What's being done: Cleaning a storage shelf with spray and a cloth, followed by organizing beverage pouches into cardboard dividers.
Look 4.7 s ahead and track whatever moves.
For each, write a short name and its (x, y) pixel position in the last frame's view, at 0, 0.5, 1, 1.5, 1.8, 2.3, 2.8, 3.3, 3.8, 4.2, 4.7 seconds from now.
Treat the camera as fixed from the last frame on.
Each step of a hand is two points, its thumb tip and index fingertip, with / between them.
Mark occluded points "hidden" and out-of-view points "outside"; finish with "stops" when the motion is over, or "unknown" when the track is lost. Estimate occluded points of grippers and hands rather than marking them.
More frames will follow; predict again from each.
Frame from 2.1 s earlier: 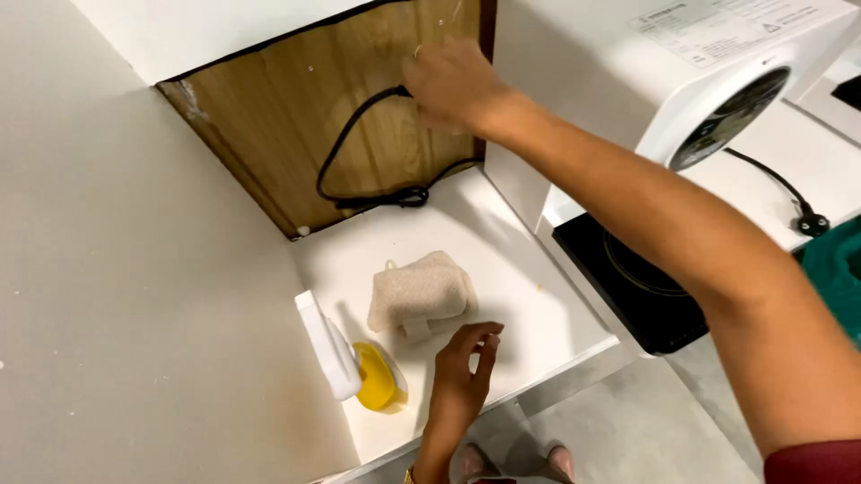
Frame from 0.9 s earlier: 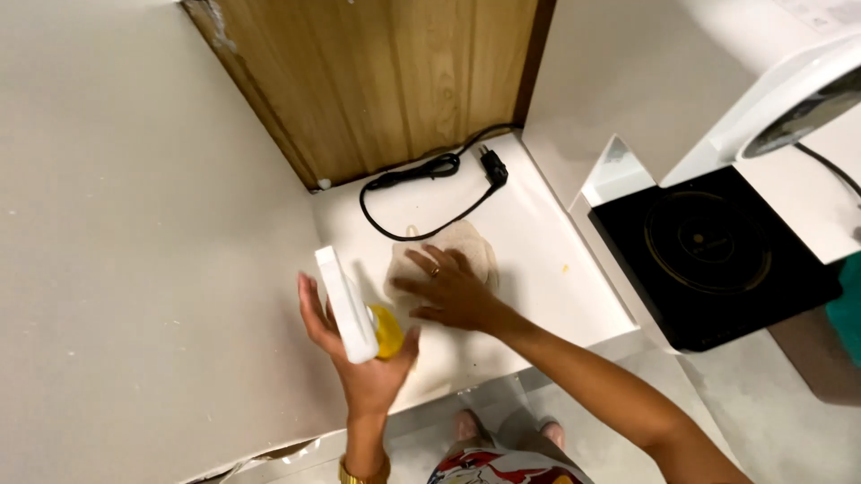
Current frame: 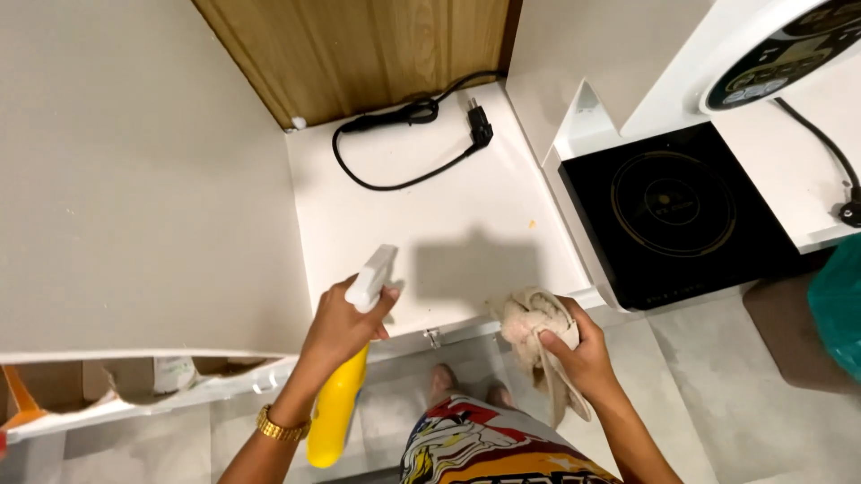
yellow spray bottle: (346, 370) (383, 432) (442, 454) (543, 438) (533, 401) (398, 373) (352, 357) (301, 330) (286, 290) (283, 277) (309, 287)
beige cleaning cloth: (541, 343) (603, 377) (632, 394) (672, 369) (707, 398) (583, 301) (475, 267) (458, 257) (386, 257) (340, 194) (343, 191)
left hand: (399, 299)/(392, 305) (412, 351)/(409, 364) (447, 386)/(441, 369) (557, 438)/(556, 420) (526, 350)/(519, 337) (368, 306)/(373, 316) (326, 307)/(335, 316) (317, 314)/(308, 305) (311, 308)/(295, 304) (307, 294)/(291, 289) (333, 316)/(314, 302)
right hand: (536, 336)/(543, 302) (603, 362)/(602, 323) (650, 347)/(629, 323) (718, 331)/(704, 300) (734, 365)/(732, 331) (569, 315)/(555, 276) (444, 306)/(426, 281) (425, 290)/(414, 268) (363, 296)/(341, 273) (319, 220)/(306, 196) (325, 222)/(303, 192)

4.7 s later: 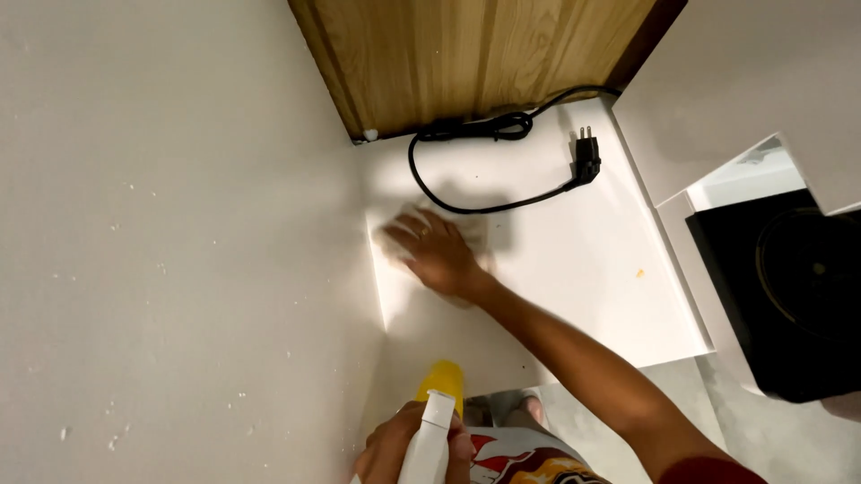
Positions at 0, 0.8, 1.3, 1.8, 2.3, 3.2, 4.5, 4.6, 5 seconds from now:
yellow spray bottle: (439, 401) (415, 390) (400, 452) (375, 413) (375, 329) (362, 302) (438, 321) (427, 309) (368, 270)
beige cleaning cloth: (437, 242) (419, 207) (505, 285) (556, 336) (675, 312) (653, 301) (705, 359) (705, 354) (660, 304)
left hand: (466, 435)/(443, 417) (458, 436)/(444, 404) outside/(426, 470) (423, 467)/(429, 431) (454, 322)/(437, 311) (456, 285)/(425, 273) (610, 292)/(568, 278) (601, 278)/(566, 258) (494, 242)/(475, 242)
right hand: (406, 264)/(384, 232) (383, 231)/(374, 199) (474, 328)/(450, 307) (515, 389)/(499, 371) (639, 280)/(647, 250) (597, 299)/(599, 273) (645, 354)/(654, 329) (647, 349)/(658, 324) (599, 278)/(609, 250)

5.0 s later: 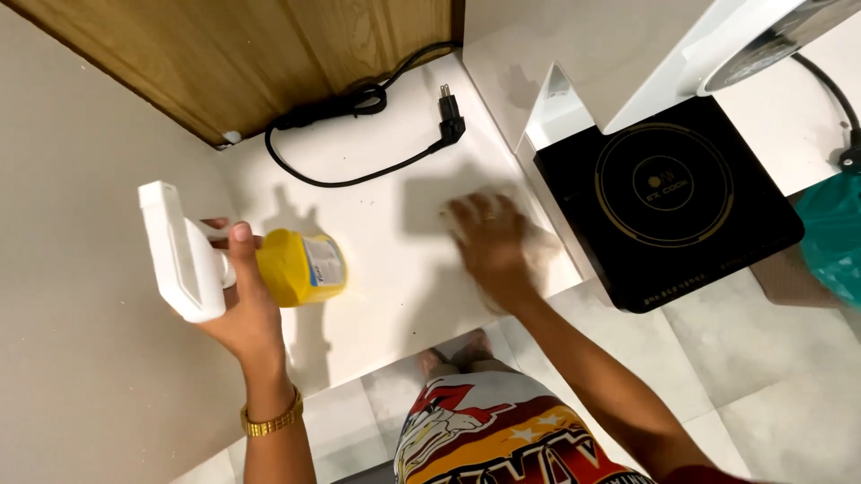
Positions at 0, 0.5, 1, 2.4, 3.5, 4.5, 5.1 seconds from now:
black power cord: (330, 108) (330, 108) (321, 100) (302, 48) (318, 75) (329, 112) (311, 151)
yellow spray bottle: (266, 269) (232, 272) stops
beige cleaning cloth: (504, 249) (504, 241) (485, 238) (455, 144) (387, 126) (409, 240) (435, 255)
left hand: (239, 218)/(221, 220) (293, 282)/(211, 331) (393, 158)/(400, 147) (368, 64)/(365, 40) (395, 34)/(384, 23) (398, 94)/(390, 68) (399, 137)/(385, 103)
right hand: (449, 235)/(448, 206) (453, 232)/(451, 199) (457, 263)/(438, 218) (422, 145)/(413, 113) (358, 120)/(356, 87) (377, 265)/(368, 254) (390, 273)/(384, 255)

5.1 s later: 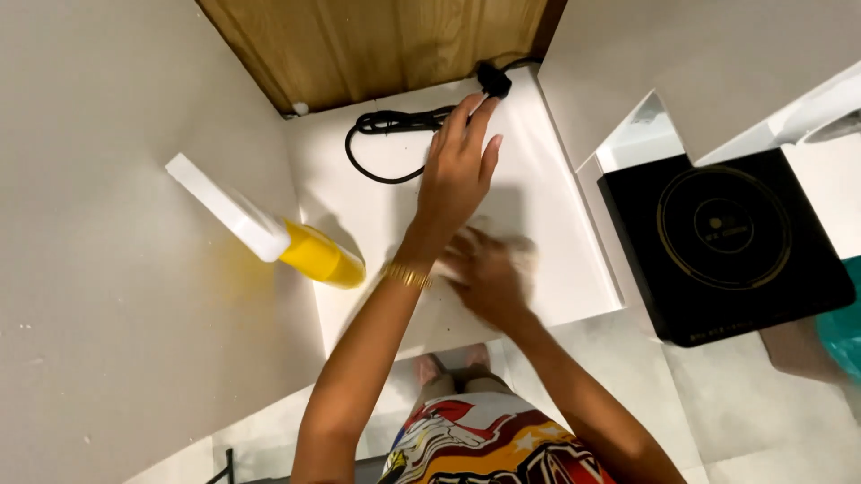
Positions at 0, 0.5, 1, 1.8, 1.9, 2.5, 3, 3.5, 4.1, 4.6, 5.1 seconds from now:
yellow spray bottle: (303, 250) (303, 250) (332, 301) (346, 455) (342, 441) (357, 456) (383, 476) (399, 461) outside outside outside
beige cleaning cloth: (491, 266) (485, 338) (520, 328) (546, 244) (533, 211) (557, 307) (535, 164) (524, 171) (546, 337) (391, 339) (263, 296)
left hand: (494, 142)/(490, 106) (386, 290)/(271, 270) (324, 278)/(309, 278) (368, 454)/(356, 437) (363, 446)/(353, 435) (375, 442)/(362, 438) (400, 453)/(388, 457) (423, 452)/(415, 443) outside outside outside
right hand: (442, 276)/(440, 257) (443, 349)/(431, 310) (479, 353)/(484, 321) (512, 224)/(517, 204) (493, 195)/(499, 176) (519, 300)/(514, 271) (507, 143)/(515, 121) (490, 161)/(504, 140) (503, 333)/(503, 314) (366, 329)/(366, 304) (255, 277)/(261, 254)

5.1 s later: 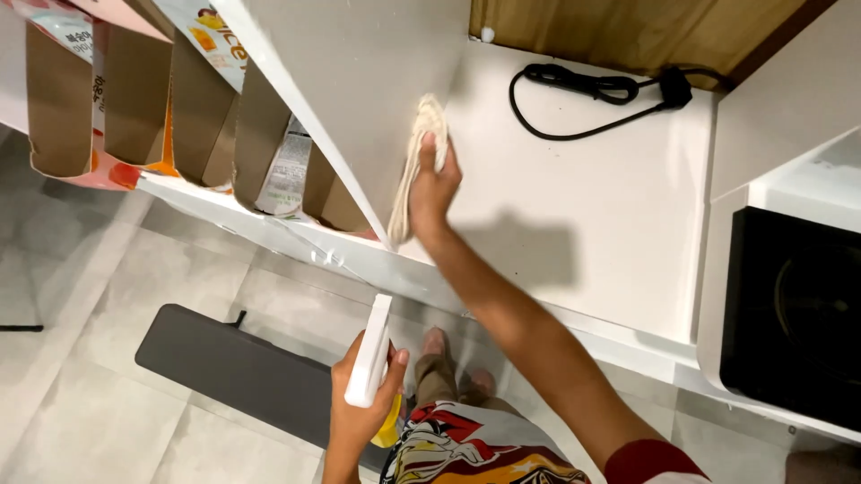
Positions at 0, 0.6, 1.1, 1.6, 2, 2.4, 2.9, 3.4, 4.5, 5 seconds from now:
yellow spray bottle: (378, 393) (415, 270) (433, 228) (522, 106) (548, 33) outside outside outside stops
beige cleaning cloth: (418, 164) (461, 102) (550, 98) (591, 233) (606, 196) (605, 187) (604, 190) (596, 193) (658, 235) (658, 230)
empty pink cardboard divider box: (334, 199) (334, 199) (334, 199) (334, 199) (334, 199) (334, 199) (334, 199) (334, 199) (334, 199) (366, 149)
left hand: (407, 357)/(397, 359) (443, 277)/(428, 266) (456, 229)/(442, 223) (542, 131)/(518, 121) outside outside outside (563, 45)/outside (385, 227)/(369, 193) (377, 244)/(385, 239)
right hand: (429, 141)/(434, 130) (482, 70)/(474, 70) (517, 102)/(493, 74) (535, 173)/(540, 141) (552, 180)/(573, 151) (560, 170)/(578, 137) (560, 174)/(579, 141) (549, 183)/(563, 156) (607, 214)/(632, 186) (420, 304)/(423, 273)

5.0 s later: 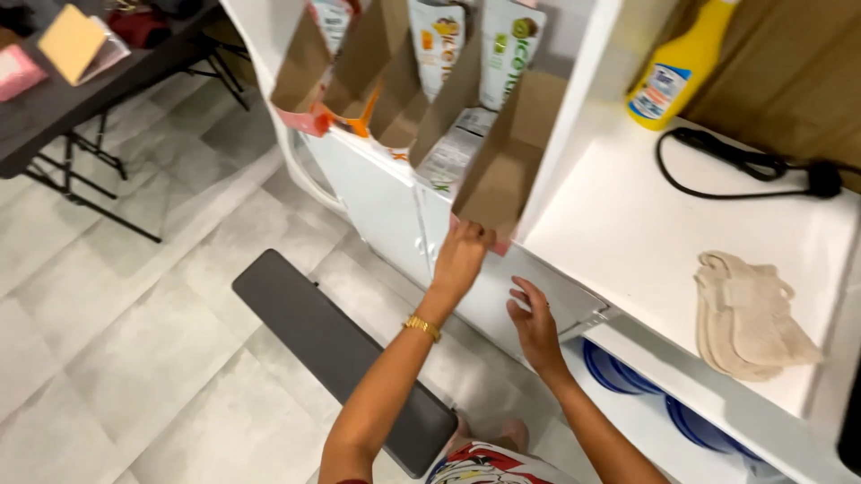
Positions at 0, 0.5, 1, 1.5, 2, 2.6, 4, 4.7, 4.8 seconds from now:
empty pink cardboard divider box: (509, 159) (450, 230) (469, 314) (605, 308) (576, 215) (608, 157) (615, 165) stops
cardboard divider box with green drink pouches: (474, 118) (474, 118) (474, 118) (474, 118) (474, 118) (474, 118) (465, 185) (469, 342) (494, 359)
left hand: (483, 241)/(491, 240) (428, 329)/(434, 327) (417, 409)/(421, 387) (498, 380)/(515, 352) (516, 308)/(524, 269) (491, 233)/(492, 203) (460, 256)/(455, 241) (465, 402)/(437, 350) (479, 420)/(453, 361)
right hand: (509, 299)/(515, 278) (449, 316)/(487, 263) (470, 422)/(489, 343) (557, 400)/(578, 346) (563, 283)/(587, 268) (602, 216)/(620, 206) (475, 230)/(504, 198) (501, 416)/(521, 353) (517, 432)/(541, 373)

